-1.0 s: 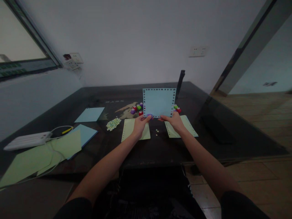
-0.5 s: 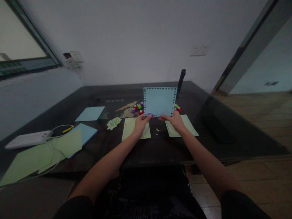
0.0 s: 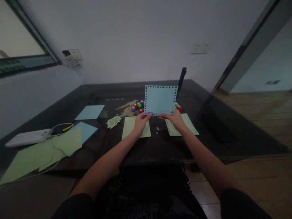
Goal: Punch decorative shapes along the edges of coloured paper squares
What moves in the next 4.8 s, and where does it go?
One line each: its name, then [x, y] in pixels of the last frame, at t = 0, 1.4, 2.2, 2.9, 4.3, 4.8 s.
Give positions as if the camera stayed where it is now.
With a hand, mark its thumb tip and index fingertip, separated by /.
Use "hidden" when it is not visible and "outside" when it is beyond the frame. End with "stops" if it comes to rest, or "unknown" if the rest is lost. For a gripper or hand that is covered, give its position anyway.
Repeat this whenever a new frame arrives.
blue paper square with punched edges: [161, 100] [166, 98] [166, 97] [166, 98] [195, 94] [195, 99]
purple craft punch: [150, 114] [153, 115] [155, 123] [155, 120] [158, 113] [163, 105]
left hand: [152, 114]/[153, 114] [156, 116]/[155, 114] [152, 128]/[161, 118] [157, 122]/[157, 119] [160, 115]/[160, 113] [165, 106]/[163, 104]
right hand: [161, 114]/[161, 113] [166, 109]/[168, 106] [166, 110]/[168, 107] [166, 110]/[168, 107] [193, 106]/[196, 103] [194, 110]/[196, 107]

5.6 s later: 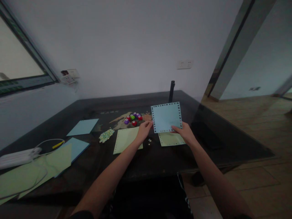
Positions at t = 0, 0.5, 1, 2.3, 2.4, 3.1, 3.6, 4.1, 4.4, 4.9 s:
blue paper square with punched edges: [167, 117] [165, 122] [169, 128] [171, 134] stops
left hand: [152, 122]/[154, 124] [154, 128]/[153, 128] [158, 135]/[157, 127] [158, 137]/[160, 137] [158, 137]/[160, 137] [157, 133]/[157, 127] [141, 127]/[144, 123] [127, 136]/[125, 128] stops
right hand: [171, 127]/[172, 124] [174, 125]/[175, 123] [179, 128]/[180, 127] [181, 132]/[181, 130] [181, 133]/[182, 130] [181, 129]/[180, 127] [174, 125]/[173, 123] [135, 135]/[136, 127] stops

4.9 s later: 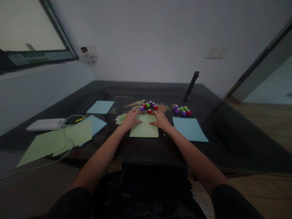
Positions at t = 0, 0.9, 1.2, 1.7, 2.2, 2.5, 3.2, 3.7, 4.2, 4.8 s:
green paper square with punched edges: [145, 123] [147, 109] [150, 106] [150, 107] [149, 109] [147, 106] [135, 98] [142, 99] [153, 98] [154, 100]
red craft punch: [150, 111] hidden hidden hidden hidden hidden [150, 112] [161, 109] [169, 115] [168, 115]
left hand: [141, 121]/[141, 114] [140, 110]/[140, 109] [144, 116]/[142, 119] [143, 117]/[141, 120] [144, 119]/[142, 122] [143, 117]/[139, 121] [138, 109]/[137, 111] [143, 111]/[143, 114] [157, 111]/[158, 113] [159, 115]/[160, 113]
right hand: [151, 123]/[152, 115] [155, 112]/[154, 111] [158, 109]/[158, 108] [159, 109]/[158, 109] [159, 110]/[158, 109] [162, 106]/[161, 108] [147, 114]/[151, 111] [157, 113]/[157, 107] [171, 115]/[170, 112] [169, 116]/[168, 113]

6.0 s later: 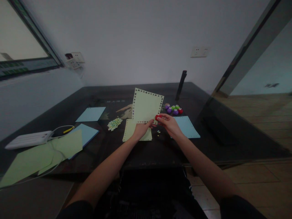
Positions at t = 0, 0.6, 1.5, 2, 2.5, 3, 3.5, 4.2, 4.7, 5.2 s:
red craft punch: [158, 117] [158, 118] [158, 118] [158, 118] [158, 118] [159, 119] [159, 119] [158, 118] [162, 115] [166, 114]
left hand: [154, 120]/[155, 119] [154, 121]/[156, 121] [153, 121]/[156, 124] [154, 121]/[156, 126] [154, 121]/[156, 126] [154, 122]/[156, 125] [155, 121]/[157, 126] [153, 120]/[156, 125] [152, 119]/[155, 127] [152, 120]/[154, 128]
right hand: [157, 118]/[159, 116] [157, 118]/[158, 116] [157, 119]/[158, 116] [157, 119]/[158, 116] [157, 119]/[158, 117] [158, 119]/[159, 117] [157, 119]/[158, 117] [158, 119]/[157, 116] [163, 113]/[161, 114] [169, 108]/[163, 115]

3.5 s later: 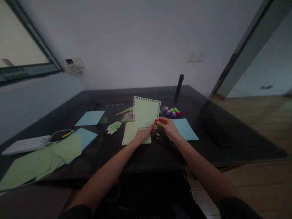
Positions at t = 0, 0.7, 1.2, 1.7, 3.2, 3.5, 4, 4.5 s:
red craft punch: [157, 122] [156, 121] [160, 118] [164, 117] [158, 127] [159, 126] [163, 120] [185, 106]
left hand: [153, 124]/[156, 129] [152, 123]/[154, 128] [151, 122]/[153, 130] [151, 123]/[153, 131] [151, 123]/[153, 130] [151, 123]/[153, 128] [150, 123]/[151, 125] [151, 123]/[149, 126]
right hand: [156, 122]/[157, 120] [156, 122]/[156, 119] [161, 116]/[159, 117] [167, 111]/[161, 118] [156, 120]/[156, 128] [157, 120]/[158, 126] [164, 115]/[161, 116] [182, 107]/[184, 104]

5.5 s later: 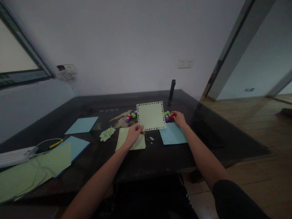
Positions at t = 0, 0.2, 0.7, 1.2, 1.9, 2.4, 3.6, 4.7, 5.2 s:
green paper square with punched edges: [151, 116] [150, 114] [143, 110] [148, 115] [154, 120] [159, 118] [173, 132] stops
red craft punch: [173, 115] [172, 115] [161, 113] hidden hidden hidden [158, 117] stops
left hand: [145, 126]/[145, 126] [144, 125]/[144, 125] [140, 122]/[140, 122] [143, 125]/[143, 123] [144, 127]/[144, 128] [149, 127]/[147, 123] [164, 138]/[166, 136] [122, 128]/[125, 126] [128, 133]/[126, 128]
right hand: [174, 116]/[171, 112] [173, 117]/[171, 114] [160, 115]/[159, 113] [162, 111]/[161, 109] [162, 121]/[161, 119] [168, 119]/[168, 117] [181, 132]/[181, 126] [151, 124]/[150, 122] [140, 132]/[143, 127]

